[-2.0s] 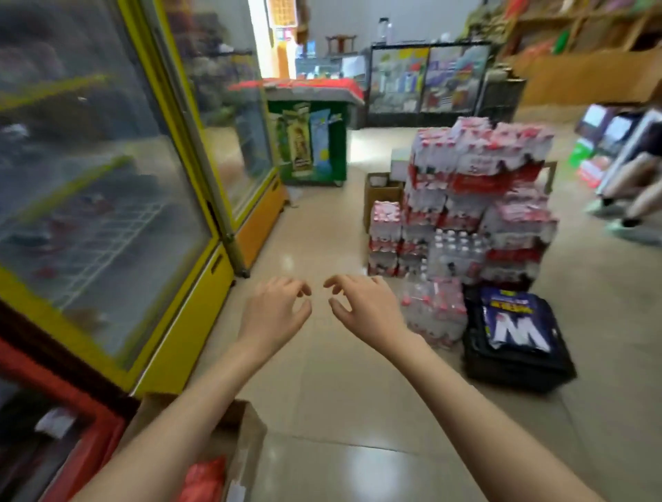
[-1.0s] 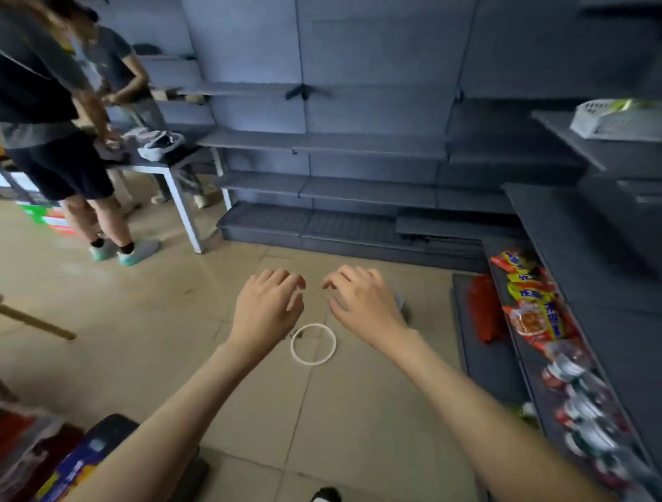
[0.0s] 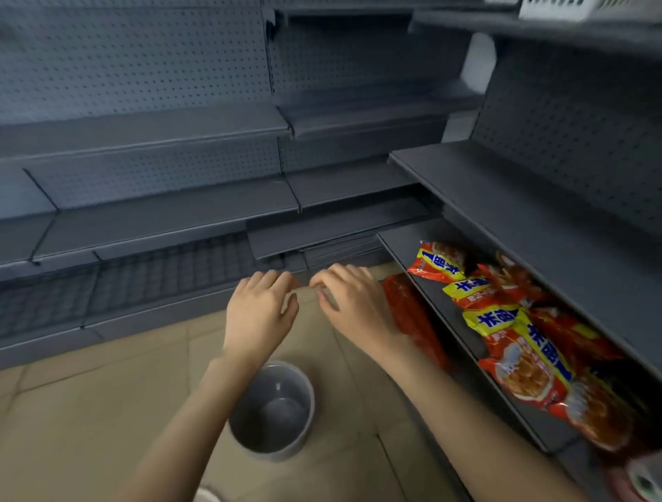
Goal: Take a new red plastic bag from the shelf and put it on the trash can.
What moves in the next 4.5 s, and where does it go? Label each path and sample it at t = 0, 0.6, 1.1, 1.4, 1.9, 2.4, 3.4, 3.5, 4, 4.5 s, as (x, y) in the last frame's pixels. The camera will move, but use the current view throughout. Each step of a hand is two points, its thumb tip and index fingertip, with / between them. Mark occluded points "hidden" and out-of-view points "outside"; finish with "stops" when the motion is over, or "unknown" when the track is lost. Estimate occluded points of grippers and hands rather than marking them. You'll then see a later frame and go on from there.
red plastic bag: (412, 316) (412, 316) (412, 316) (409, 326) (397, 327) (320, 311) (261, 381) (265, 396) (274, 400) (279, 405)
left hand: (290, 296)/(288, 292) (333, 342)/(333, 341) (387, 353)/(386, 348) (387, 355)/(388, 350) (380, 351)/(380, 346) (293, 349)/(292, 343) (247, 385)/(244, 378) (246, 379)/(243, 371) (268, 390)/(268, 382) (273, 411)/(269, 408)
right hand: (321, 292)/(316, 286) (351, 343)/(352, 342) (412, 352)/(413, 347) (422, 352)/(426, 344) (405, 346)/(399, 341) (326, 343)/(317, 343) (267, 391)/(267, 392) (261, 380)/(260, 381) (275, 381)/(273, 377) (287, 404)/(291, 404)

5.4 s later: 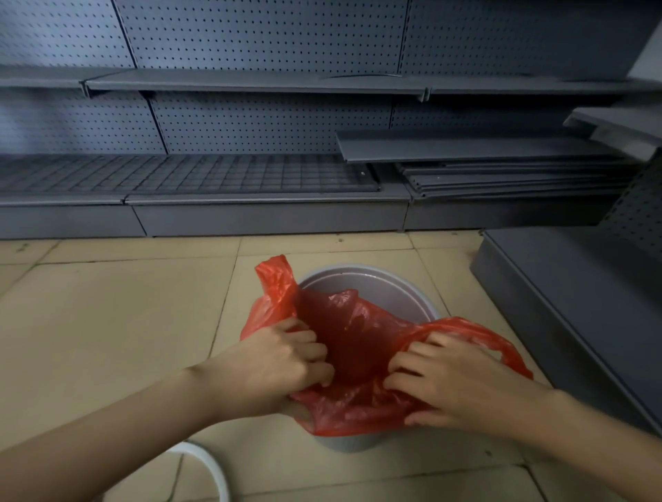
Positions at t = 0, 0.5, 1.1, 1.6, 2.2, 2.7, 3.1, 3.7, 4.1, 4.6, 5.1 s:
red plastic bag: (357, 357) (358, 358) (358, 356) (351, 358) (358, 354) (358, 353) (359, 353) (360, 352) (346, 351) (353, 344) (356, 324)
left hand: (315, 425)/(319, 384) (303, 373)/(307, 383) (347, 375)/(332, 360) (303, 327)/(316, 294) (317, 324)/(318, 292) (344, 304)/(346, 270) (329, 299)/(327, 258) (318, 301)/(320, 260) (279, 325)/(286, 284) (307, 318)/(299, 278) (314, 302)/(322, 280)
right hand: (406, 434)/(389, 393) (421, 405)/(413, 392) (380, 389)/(381, 388) (396, 356)/(375, 320) (398, 328)/(375, 289) (377, 315)/(369, 272) (374, 305)/(365, 265) (362, 291)/(359, 253) (365, 299)/(363, 256) (386, 313)/(382, 270) (394, 286)/(384, 256)

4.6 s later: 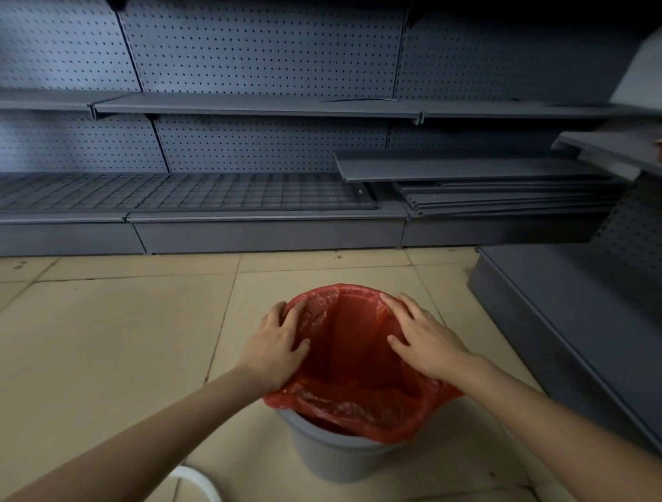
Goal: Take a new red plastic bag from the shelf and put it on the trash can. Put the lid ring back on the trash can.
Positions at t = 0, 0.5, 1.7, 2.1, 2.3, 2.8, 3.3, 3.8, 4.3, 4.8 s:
red plastic bag: (354, 362) (356, 339) (357, 344) (353, 353) (354, 357) (359, 350) (359, 349) (354, 342) stops
white plastic lid ring: (191, 486) (191, 486) (191, 486) (191, 486) (191, 486) (191, 486) (191, 486) (191, 486) (191, 486) outside
left hand: (309, 336)/(301, 296) (316, 320)/(323, 298) (335, 388)/(326, 390) (313, 444)/(309, 451) (329, 421)/(325, 415) (308, 360)/(292, 352) (300, 332)/(289, 317) (195, 375)/(194, 353) outside outside
right hand: (387, 331)/(382, 287) (395, 303)/(384, 274) (366, 408)/(374, 404) (373, 440)/(384, 453) (381, 409)/(376, 407) (417, 351)/(421, 350) (411, 316)/(397, 290) (230, 338)/(216, 324) (140, 488)/(124, 478) (200, 489)/(179, 477)

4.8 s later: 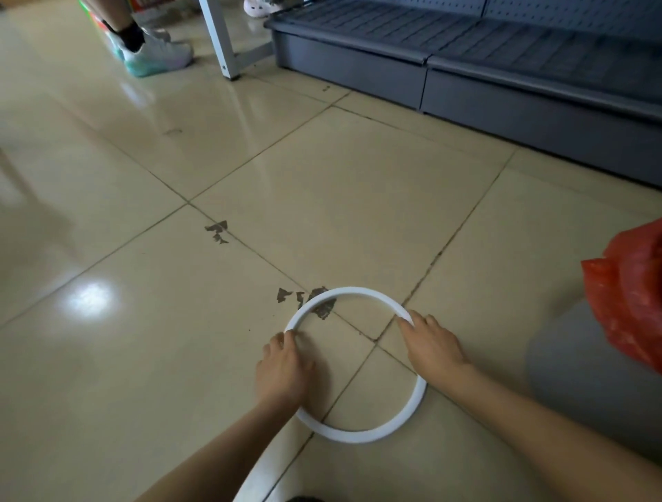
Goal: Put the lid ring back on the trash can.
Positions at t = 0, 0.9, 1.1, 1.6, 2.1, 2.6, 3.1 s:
white plastic lid ring: (354, 364) (501, 214) (617, 219) outside outside outside outside
left hand: (306, 353)/(293, 330) (355, 193)/(336, 162) (431, 178)/(415, 144) outside outside outside outside
right hand: (415, 336)/(399, 314) (513, 198)/(510, 165) (626, 202)/(631, 161) outside outside outside outside

